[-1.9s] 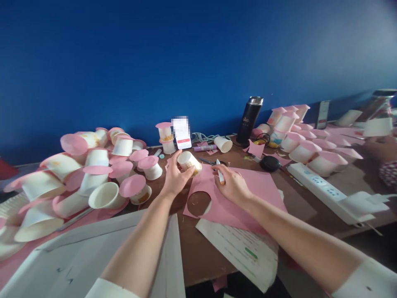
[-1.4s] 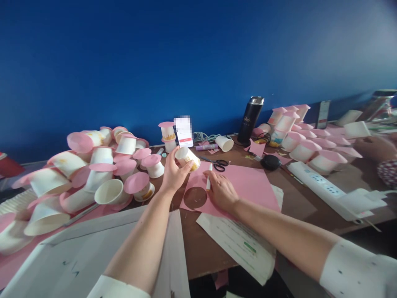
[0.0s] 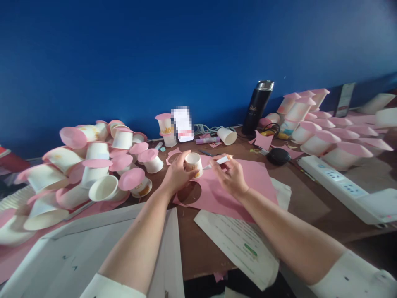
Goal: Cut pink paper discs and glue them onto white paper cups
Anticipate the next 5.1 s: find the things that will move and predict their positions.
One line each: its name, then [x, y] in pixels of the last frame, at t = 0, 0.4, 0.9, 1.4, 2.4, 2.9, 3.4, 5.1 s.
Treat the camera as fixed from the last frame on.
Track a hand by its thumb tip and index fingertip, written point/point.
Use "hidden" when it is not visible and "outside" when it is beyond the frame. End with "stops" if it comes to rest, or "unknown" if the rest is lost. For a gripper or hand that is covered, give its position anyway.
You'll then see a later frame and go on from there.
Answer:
white marker pen: [218, 161] [211, 169] [210, 170] [205, 177] [218, 162] [219, 156] [217, 151] [193, 146]
right hand: [213, 161]/[210, 164] [204, 171]/[204, 172] [202, 173]/[201, 173] [198, 179]/[194, 177] [212, 165]/[212, 169] [213, 159]/[217, 165] [210, 156]/[214, 161] [187, 155]/[194, 155]

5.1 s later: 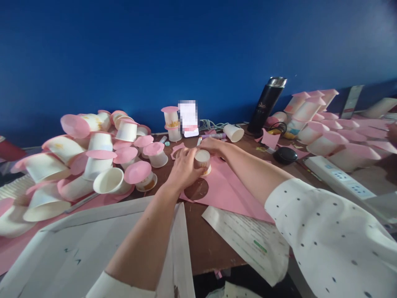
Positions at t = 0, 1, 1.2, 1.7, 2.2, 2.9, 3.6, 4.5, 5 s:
white paper cup with yellow print: [202, 161] [202, 162] [201, 160] [184, 148] [187, 151] [190, 155] [191, 155] [189, 150] [177, 142]
white marker pen: [200, 142] [205, 137] [224, 132] [210, 166] [206, 169] [207, 170] [209, 170] [217, 163] [216, 162]
left hand: [206, 169]/[200, 151] [203, 168]/[201, 150] [200, 164]/[198, 147] [189, 151]/[177, 139] [190, 154]/[181, 141] [193, 158]/[186, 145] [195, 160]/[189, 146] [192, 154]/[181, 139] [181, 145]/[162, 133]
right hand: [193, 151]/[200, 151] [200, 138]/[204, 142] [221, 128]/[217, 132] [204, 166]/[200, 165] [200, 170]/[196, 168] [200, 171]/[196, 170] [202, 171]/[199, 171] [210, 164]/[206, 165] [211, 162]/[208, 161]

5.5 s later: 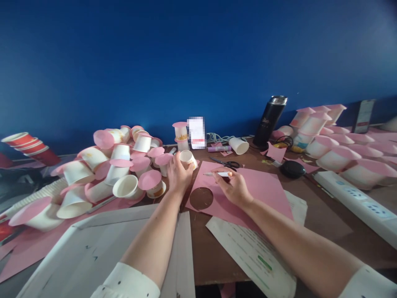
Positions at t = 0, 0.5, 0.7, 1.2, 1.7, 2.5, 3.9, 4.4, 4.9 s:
white marker pen: [220, 174] [222, 173] [222, 171] [226, 162] [224, 167] [223, 168] [223, 167] [220, 166] [187, 170]
left hand: [191, 164]/[181, 151] [192, 162]/[181, 150] [191, 164]/[181, 150] [179, 162]/[181, 153] [187, 173]/[187, 172] [203, 175]/[206, 174] [207, 174]/[209, 172] [206, 173]/[206, 172] [176, 178]/[176, 177]
right hand: [214, 174]/[211, 173] [215, 173]/[212, 171] [217, 172]/[214, 167] [223, 169]/[222, 157] [220, 169]/[218, 162] [219, 167]/[218, 173] [222, 166]/[219, 171] [217, 169]/[216, 169] [228, 171]/[227, 162]

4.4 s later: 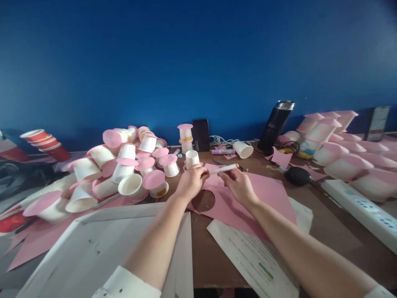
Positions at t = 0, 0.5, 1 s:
white marker pen: [223, 169] [190, 172] [185, 176]
black-handled scissors: [234, 167] [234, 167] [225, 169]
left hand: [209, 175]/[209, 174] [179, 179]/[179, 178] [211, 184]/[200, 177]
right hand: [220, 172]/[219, 172] [231, 174]/[230, 166] [231, 171]/[230, 167]

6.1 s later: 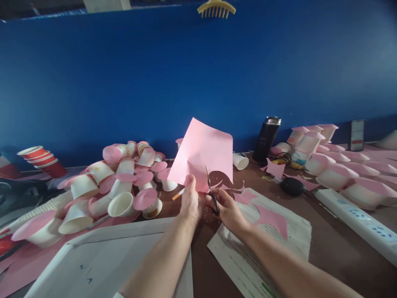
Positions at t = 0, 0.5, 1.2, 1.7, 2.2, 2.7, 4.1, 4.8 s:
pink paper sheet with round cutout: [203, 154] [204, 153] [205, 153] [205, 153] [205, 154] [206, 154] [211, 154] [216, 154]

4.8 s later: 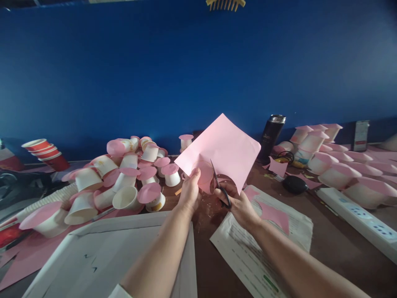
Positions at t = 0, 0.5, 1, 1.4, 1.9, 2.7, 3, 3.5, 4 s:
pink paper sheet with round cutout: [221, 151] [224, 153] [226, 153] [227, 154] [229, 155] [233, 155] [234, 155] [239, 158] [238, 160]
right hand: [216, 190]/[215, 190] [218, 189]/[215, 187] [217, 189]/[215, 189] [217, 189]/[214, 189] [216, 191]/[219, 197] [215, 191]/[220, 196] [216, 190]/[217, 191] [217, 190]/[223, 197] [218, 190]/[223, 194]

